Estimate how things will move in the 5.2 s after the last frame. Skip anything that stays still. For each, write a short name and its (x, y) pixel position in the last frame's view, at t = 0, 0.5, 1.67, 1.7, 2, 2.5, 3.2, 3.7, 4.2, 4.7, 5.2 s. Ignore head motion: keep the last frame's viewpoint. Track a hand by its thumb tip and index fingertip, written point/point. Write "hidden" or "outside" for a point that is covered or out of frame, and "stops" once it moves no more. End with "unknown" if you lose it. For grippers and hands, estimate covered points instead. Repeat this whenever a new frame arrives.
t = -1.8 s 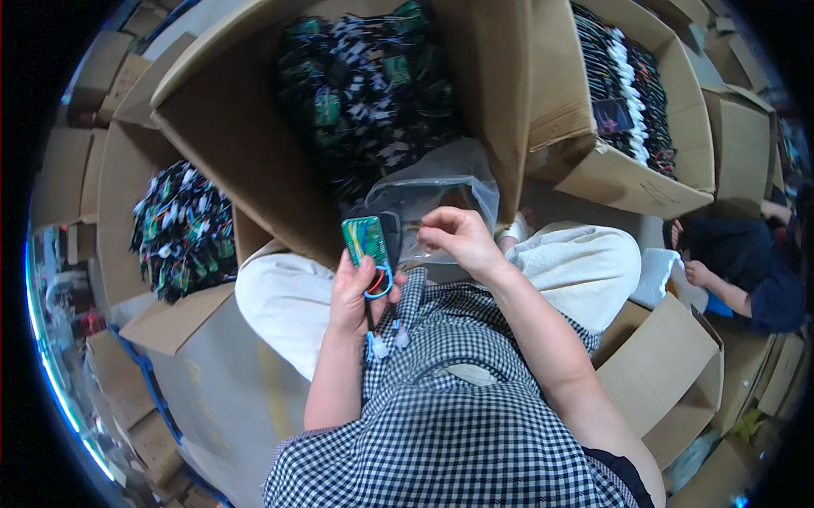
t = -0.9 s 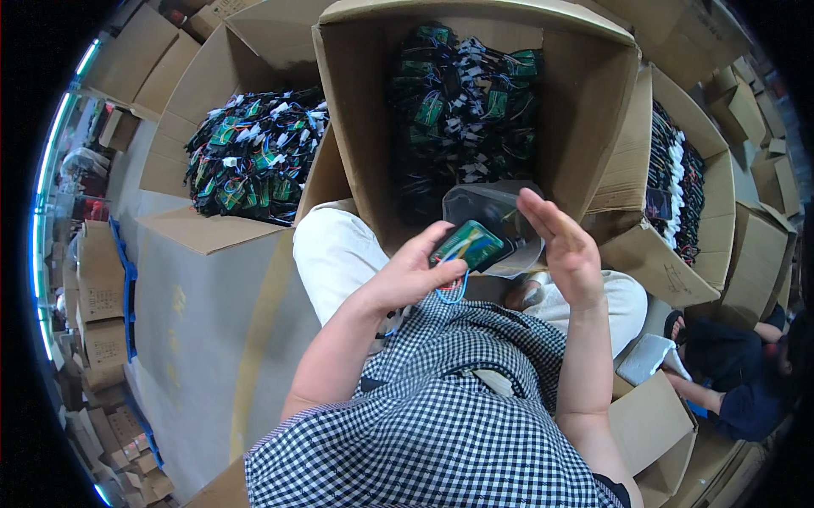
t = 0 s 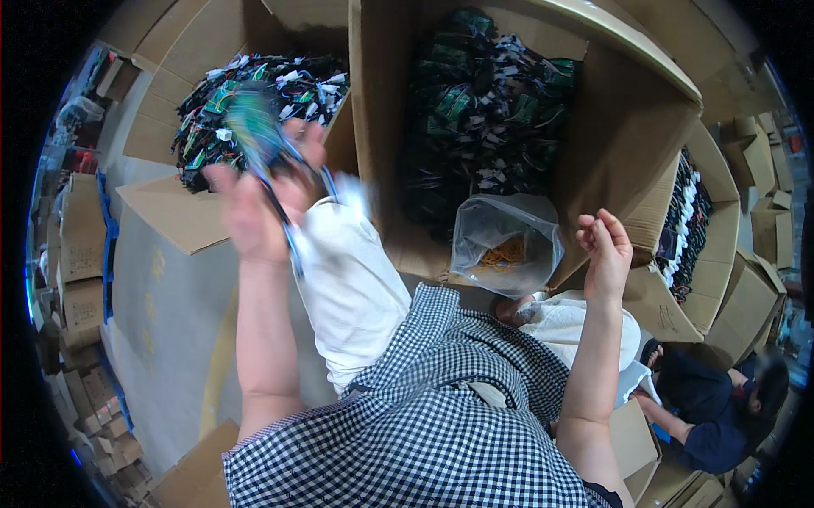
black display module with green circuit board: hidden hidden (484, 188) (495, 195) (488, 231) (472, 261) (449, 302) (445, 272) (434, 244) (405, 259) (457, 273)
black display module with green circuit board: hidden hidden (442, 198) (448, 206) (459, 229) (462, 238) (467, 283) (469, 259) (454, 231) (426, 241) (488, 265)
left hand: (218, 167)/(286, 123) (408, 128)/(446, 112) (426, 202)/(440, 165) (423, 198)/(439, 171) (470, 250)/(469, 210) (468, 297)/(475, 205) (437, 325)/(452, 279) (446, 295)/(445, 272) (435, 257)/(433, 250) (399, 271)/(410, 262) (443, 282)/(466, 278)
right hand: (599, 222)/(596, 210) (439, 167)/(426, 175) (475, 230)/(484, 196) (485, 230)/(493, 199) (487, 261)/(507, 222) (472, 287)/(504, 246) (457, 285)/(474, 265) (456, 255)/(473, 238) (533, 259)/(531, 252) (523, 252)/(526, 244) (497, 280)/(502, 264)

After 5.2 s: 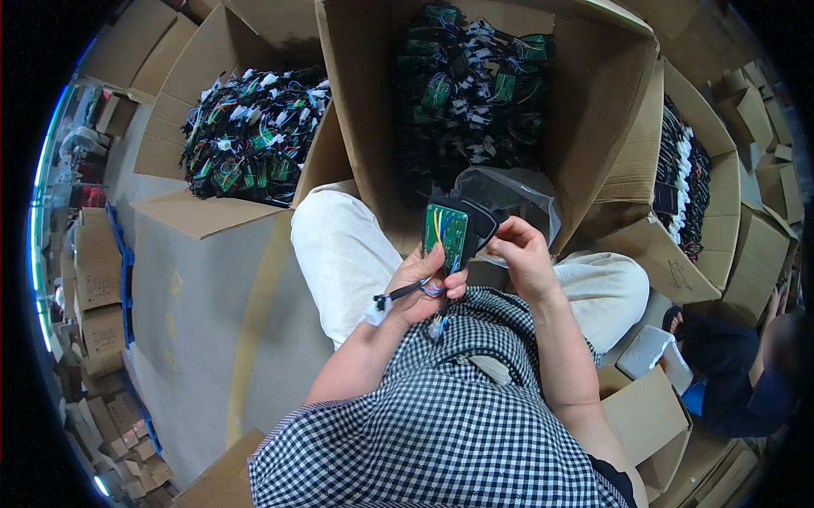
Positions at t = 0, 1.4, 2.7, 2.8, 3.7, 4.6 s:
black display module with green circuit board: (445, 235) (467, 251) (265, 137) (238, 126) hidden hidden
black display module with green circuit board: (474, 225) (467, 239) (267, 122) hidden hidden hidden
left hand: (432, 246)/(455, 241) (470, 265)/(468, 250) (242, 180)/(275, 151) (216, 169)/(251, 137) (446, 142)/(447, 143) (419, 117)/(420, 129)
right hand: (489, 242)/(492, 227) (485, 273)/(469, 193) (562, 206)/(555, 194) (559, 196)/(552, 187) (466, 75)/(485, 57) (505, 90)/(524, 77)

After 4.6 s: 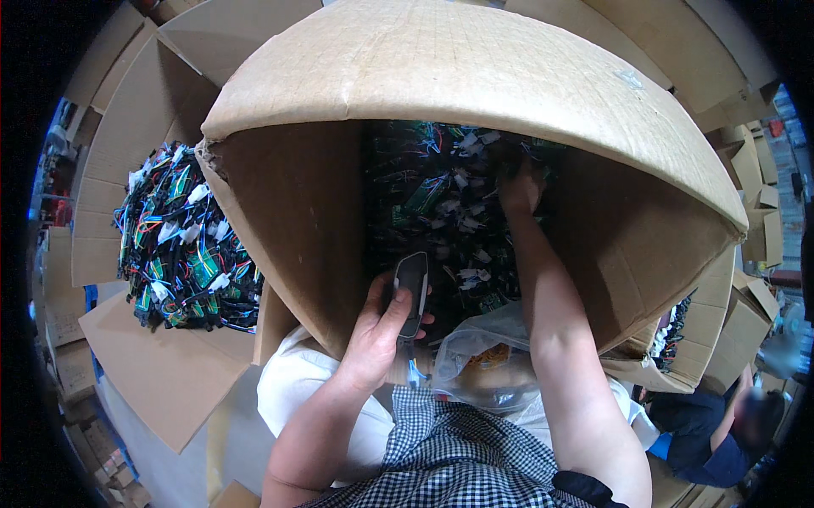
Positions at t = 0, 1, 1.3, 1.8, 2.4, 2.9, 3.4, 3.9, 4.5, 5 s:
black display module with green circuit board: (410, 292) (443, 400) (469, 414) (420, 383) (423, 388) (465, 423) (490, 428) (480, 443) (199, 346) hidden
black display module with green circuit board: hidden (462, 412) (469, 432) (407, 399) (410, 405) (442, 435) (470, 439) (456, 457) (206, 363) hidden
orange rubber band: hidden hidden hidden hidden (468, 387) (488, 431) (491, 424) (494, 417) hidden hidden
left hand: (402, 291)/(398, 273) (462, 453)/(472, 391) (471, 455)/(471, 403) (411, 417)/(403, 392) (408, 421)/(409, 396) (432, 450)/(449, 424) (463, 456)/(460, 421) (451, 478)/(451, 451) (229, 425)/(241, 390) (423, 336)/(430, 314)
right hand: (498, 171)/(522, 155) (475, 403)/(487, 377) (481, 425)/(492, 383) (471, 364)/(472, 353) (477, 391)/(478, 384) (507, 441)/(509, 432) (571, 477)/(560, 423) (545, 416)/(517, 381) (540, 378)/(532, 359) (525, 268)/(528, 253)

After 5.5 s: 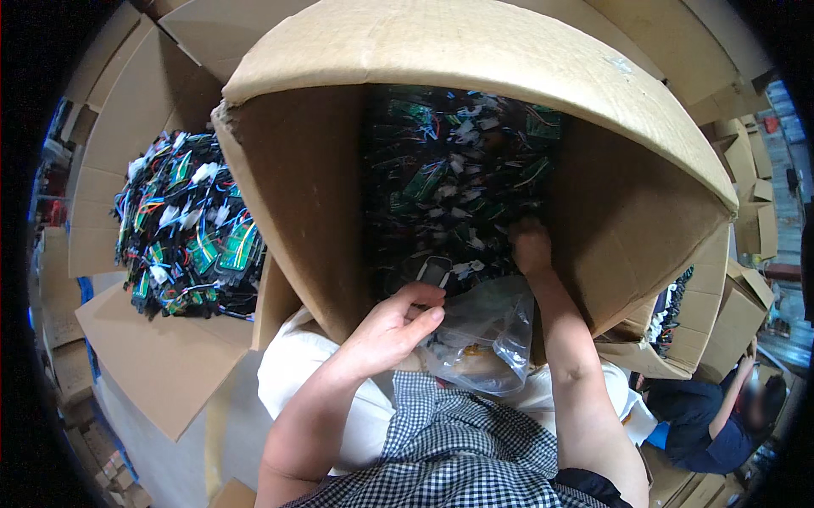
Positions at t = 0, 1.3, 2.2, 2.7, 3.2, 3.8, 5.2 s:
black display module with green circuit board: hidden (462, 332) (423, 299) (455, 413) (444, 395) (418, 394) (459, 449)
black display module with green circuit board: hidden hidden (555, 267) (473, 431) (417, 414) (402, 409) (438, 461)
left hand: (444, 313)/(444, 295) (471, 365)/(460, 290) (435, 354)/(426, 260) (475, 458)/(480, 407) (418, 429)/(420, 401) (398, 419)/(402, 401) (421, 472)/(450, 447)
right hand: (524, 238)/(520, 229) (487, 270)/(480, 260) (547, 290)/(573, 253) (521, 423)/(543, 392) (487, 368)/(481, 354) (473, 349)/(477, 341) (485, 467)/(465, 462)

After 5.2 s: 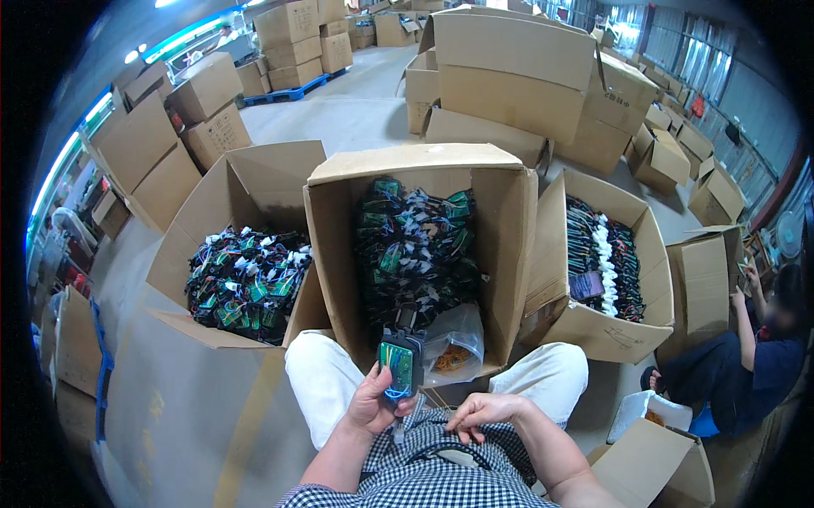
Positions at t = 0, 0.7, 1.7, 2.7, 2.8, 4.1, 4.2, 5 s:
black display module with green circuit board: (407, 353) (450, 391) hidden hidden hidden hidden hidden hidden
black display module with green circuit board: (396, 368) (435, 397) hidden hidden hidden hidden hidden hidden
black display module with green circuit board: hidden hidden hidden hidden hidden (420, 278) (417, 276) (355, 279)
orange rubber band: (439, 401) (454, 363) hidden hidden hidden hidden hidden hidden
left hand: (381, 367)/(406, 363) (423, 410)/(429, 392) (226, 269)/(251, 259) (335, 293)/(352, 291) (338, 293)/(354, 291) (366, 286)/(372, 287) (376, 284)/(379, 286) (351, 276)/(359, 278)
right hand: (462, 427)/(443, 427) (467, 340)/(447, 343) (485, 361)/(479, 356) (496, 316)/(489, 312) (492, 315)/(486, 311) (427, 282)/(426, 272) (423, 281)/(426, 275) (407, 319)/(402, 305)

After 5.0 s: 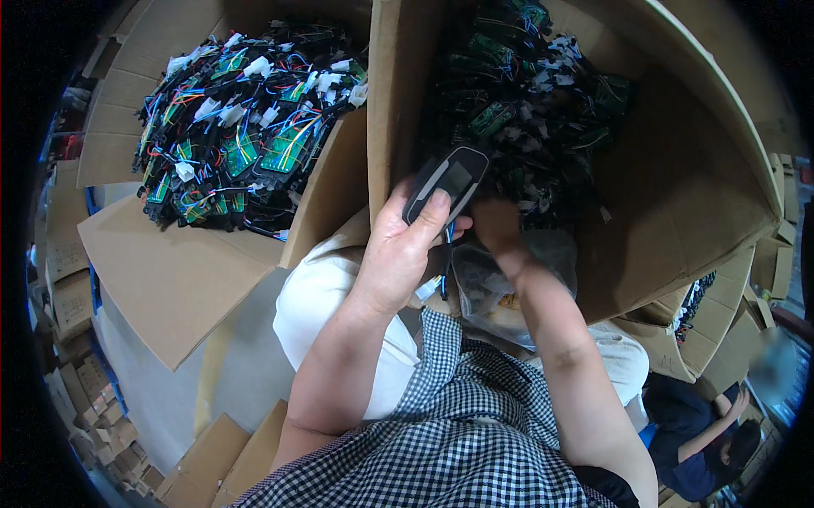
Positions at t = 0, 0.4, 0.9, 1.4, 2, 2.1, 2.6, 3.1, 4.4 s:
black display module with green circuit board: (448, 185) (469, 189) (517, 318) (460, 347) (460, 343) (470, 347) (454, 351) (511, 355) (534, 402)
black display module with green circuit board: hidden (589, 258) (493, 331) (432, 359) (431, 356) (444, 360) (427, 363) (480, 363) (531, 409)
orange rubber band: hidden hidden hidden hidden hidden hidden hidden (516, 329) (527, 386)
left hand: (444, 190)/(451, 177) (468, 199)/(468, 183) (504, 364)/(492, 320) (442, 380)/(441, 353) (444, 377)/(437, 348) (456, 381)/(448, 350) (440, 382)/(434, 353) (481, 381)/(490, 359) (505, 410)/(519, 394)
right hand: (476, 205)/(476, 182) (616, 269)/(635, 218) (577, 319)/(595, 295) (520, 295)/(520, 290) (515, 294)/(512, 287) (515, 298)/(512, 288) (521, 292)/(514, 280) (526, 332)/(525, 321) (529, 380)/(530, 330)

